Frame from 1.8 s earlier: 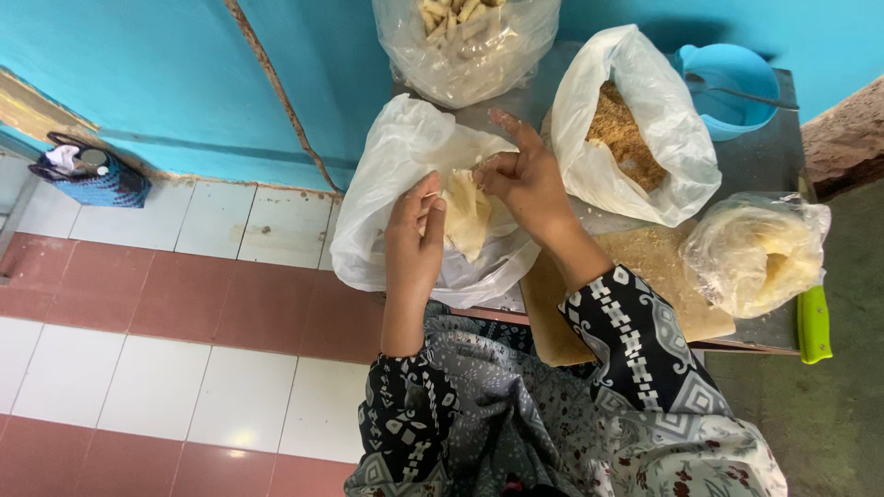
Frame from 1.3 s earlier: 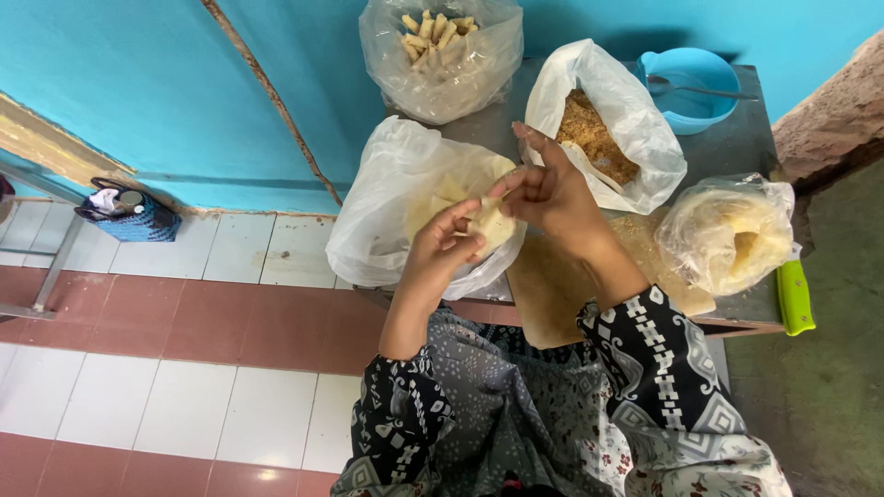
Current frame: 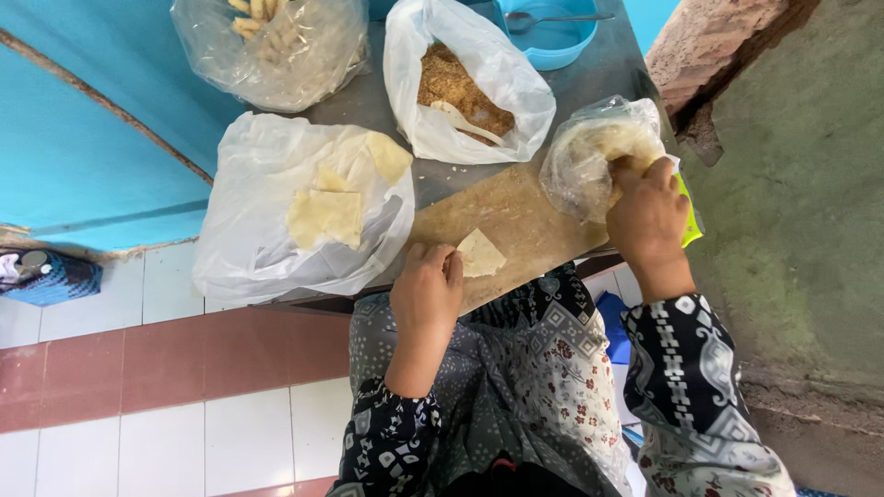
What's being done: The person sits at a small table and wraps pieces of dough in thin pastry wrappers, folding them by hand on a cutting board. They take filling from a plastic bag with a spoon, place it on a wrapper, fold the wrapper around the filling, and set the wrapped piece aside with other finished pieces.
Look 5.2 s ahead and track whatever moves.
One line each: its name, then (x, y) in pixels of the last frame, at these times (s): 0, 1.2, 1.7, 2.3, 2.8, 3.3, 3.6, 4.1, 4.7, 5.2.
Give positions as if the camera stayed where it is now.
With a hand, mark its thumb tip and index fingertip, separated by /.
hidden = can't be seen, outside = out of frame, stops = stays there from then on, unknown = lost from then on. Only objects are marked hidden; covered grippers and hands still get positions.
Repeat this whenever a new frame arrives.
white plastic spoon: (464, 123) (464, 123) (479, 104) (491, 114) (508, 171) (500, 258) (489, 264) (459, 92) (472, 108) (472, 108)
left hand: (457, 255)/(451, 254) (462, 261)/(456, 257) (466, 269)/(461, 263) (466, 271)/(462, 257) (461, 265)/(455, 260) (465, 265)/(459, 249) (467, 266)/(459, 246) (468, 267)/(462, 247) (476, 266)/(468, 245) (478, 264)/(474, 254)
right hand: (630, 194)/(619, 169) (541, 165)/(533, 128) (512, 121)/(500, 57) (521, 112)/(528, 65) (544, 172)/(552, 122) (535, 280)/(516, 233) (535, 299)/(506, 251) (500, 118)/(490, 59) (506, 254)/(506, 199) (497, 265)/(494, 220)

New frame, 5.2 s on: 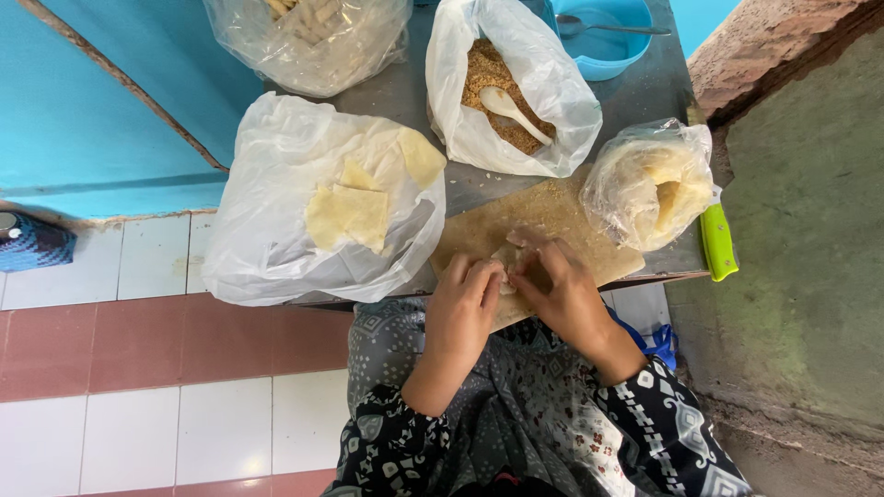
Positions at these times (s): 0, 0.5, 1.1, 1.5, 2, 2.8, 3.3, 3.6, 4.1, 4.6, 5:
thin pastry wrapper: (507, 266) (499, 262) (507, 254) (506, 254) (500, 257) (499, 255) (498, 248) (504, 250) (498, 241) (500, 234) (504, 227)
left hand: (499, 276)/(496, 265) (485, 296)/(490, 275) (497, 268)/(490, 257) (491, 270)/(490, 260) (488, 262)/(480, 257) (484, 266)/(482, 253) (489, 245)/(483, 236) (481, 266)/(491, 248) (484, 255)/(492, 223) (398, 185)/(372, 152) (356, 192)/(327, 162)
right hand: (516, 278)/(519, 232) (509, 291)/(513, 249) (507, 265)/(536, 230) (506, 265)/(532, 236) (509, 268)/(530, 240) (507, 273)/(515, 249) (511, 258)/(520, 226) (501, 265)/(512, 238) (503, 253)/(518, 203) (504, 243)/(509, 193) (514, 241)/(517, 192)

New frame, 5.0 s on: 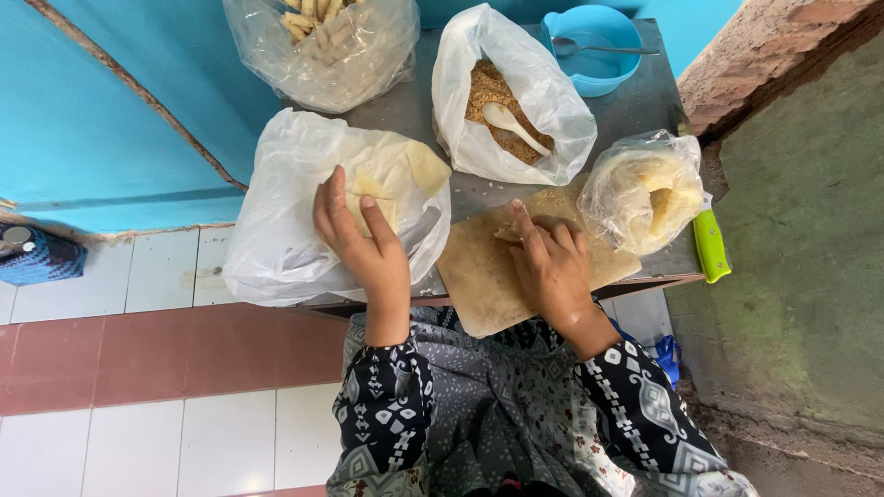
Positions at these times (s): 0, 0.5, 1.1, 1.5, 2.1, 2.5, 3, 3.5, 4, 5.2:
thin pastry wrapper: (507, 235) (511, 224) (528, 220) (528, 260) (497, 338) (486, 358) (480, 374) (480, 399) (491, 328) hidden
left hand: (366, 201)/(339, 173) (324, 214)/(290, 193) (376, 211)/(354, 188) (504, 261)/(507, 233) (484, 340)/(483, 324) (475, 355)/(473, 342) (463, 357)/(468, 353) (479, 409)/(483, 378) (386, 313)/(403, 293) (364, 224)/(351, 215)
right hand: (516, 249)/(518, 201) (516, 236)/(514, 192) (532, 219)/(552, 166) (547, 258)/(537, 217) (509, 357)/(527, 285) (501, 362)/(534, 308) (491, 395)/(501, 399) (506, 399)/(539, 334) (490, 343)/(513, 267) (364, 37)/outside

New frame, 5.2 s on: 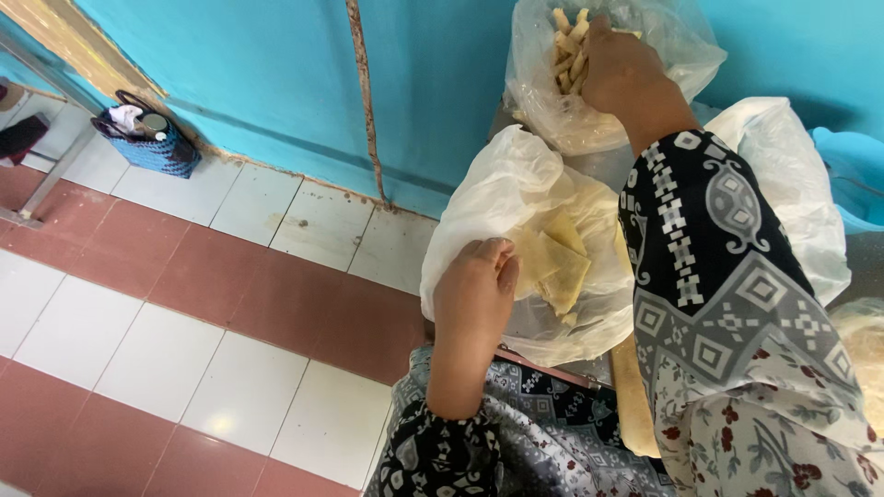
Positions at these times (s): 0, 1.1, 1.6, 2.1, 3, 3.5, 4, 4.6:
thin pastry wrapper: (559, 272) (546, 266) (647, 371) (646, 374) (634, 379) (654, 384) (663, 388) (661, 390)
white plastic spoon: (736, 234) (736, 234) (736, 234) (736, 234) (736, 234) (736, 234) (708, 205) (703, 234)
left hand: (519, 262)/(508, 246) (480, 241)/(477, 236) (583, 336)/(593, 319) (612, 351)/(619, 329) (605, 372)/(607, 325) (606, 365)/(604, 349) (624, 375)/(615, 367) (612, 379)/(612, 365)
right hand: (583, 75)/outside (560, 286)/(579, 234) (645, 363)/(689, 298) (788, 389)/(802, 349) (649, 398)/(638, 346) (753, 327)/(771, 277) (717, 239)/(734, 189) (743, 239)/(789, 189)

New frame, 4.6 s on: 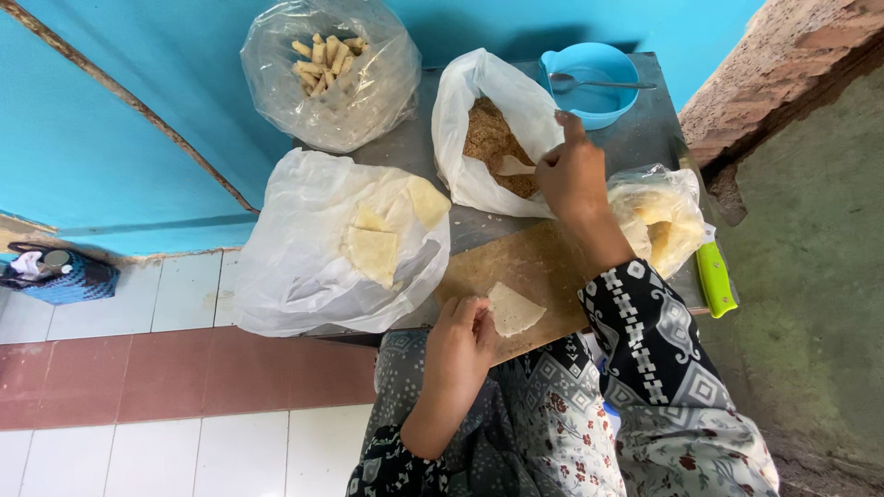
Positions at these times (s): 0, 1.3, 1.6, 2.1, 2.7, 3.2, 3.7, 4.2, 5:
thin pastry wrapper: (514, 309) (515, 306) (517, 306) (512, 307) (508, 306) (506, 305) (504, 308) (504, 307) (499, 296)
white plastic spoon: (518, 167) (533, 321) (523, 325) (523, 159) stops
left hand: (489, 317)/(484, 305) (490, 317)/(481, 290) (496, 320)/(488, 291) (493, 317)/(488, 300) (496, 319)/(494, 311) (501, 324)/(501, 311) (498, 327)/(498, 312) (503, 341)/(498, 314) (497, 311)/(489, 306)
right hand: (550, 158)/(560, 105) (564, 351)/(564, 300) (561, 396)/(532, 356) (551, 204)/(563, 146) (533, 302)/(544, 235) (526, 314)/(521, 249) (529, 322)/(521, 264) (524, 328)/(519, 286) (506, 304)/(520, 255)

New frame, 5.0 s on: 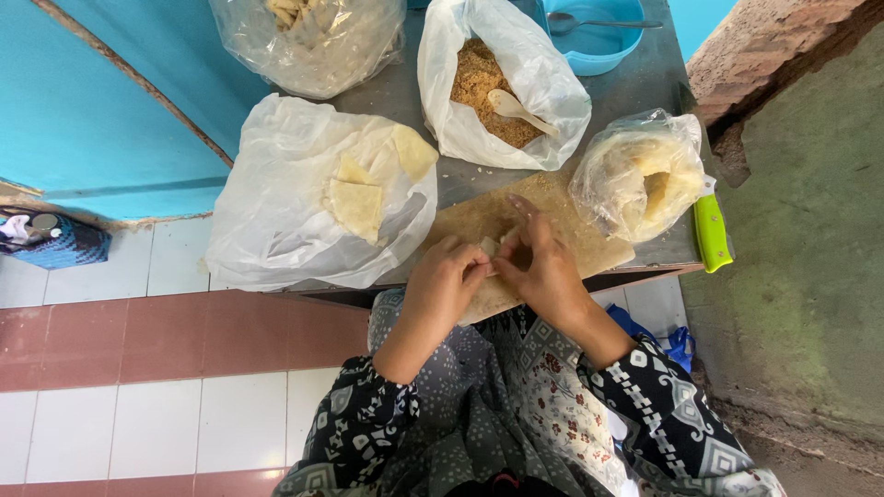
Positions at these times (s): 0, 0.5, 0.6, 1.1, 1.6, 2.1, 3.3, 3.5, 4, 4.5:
thin pastry wrapper: (356, 208) (356, 208) (356, 208) (356, 208) (356, 208) (356, 208) (356, 208) (356, 208) (363, 194) (416, 182)
left hand: (487, 269)/(480, 263) (490, 277)/(482, 268) (489, 271)/(479, 266) (486, 273)/(480, 265) (474, 273)/(477, 249) (480, 258)/(475, 210) (360, 209)/(348, 188) (365, 211)/(348, 190) (362, 203)/(346, 191) (357, 192)/(355, 179)
right hand: (497, 262)/(512, 211) (500, 273)/(500, 216) (498, 269)/(502, 212) (499, 273)/(495, 218) (495, 268)/(491, 215) (493, 262)/(498, 205) outside (380, 175)/(370, 93) (408, 172)/(425, 114) (454, 160)/(468, 119)

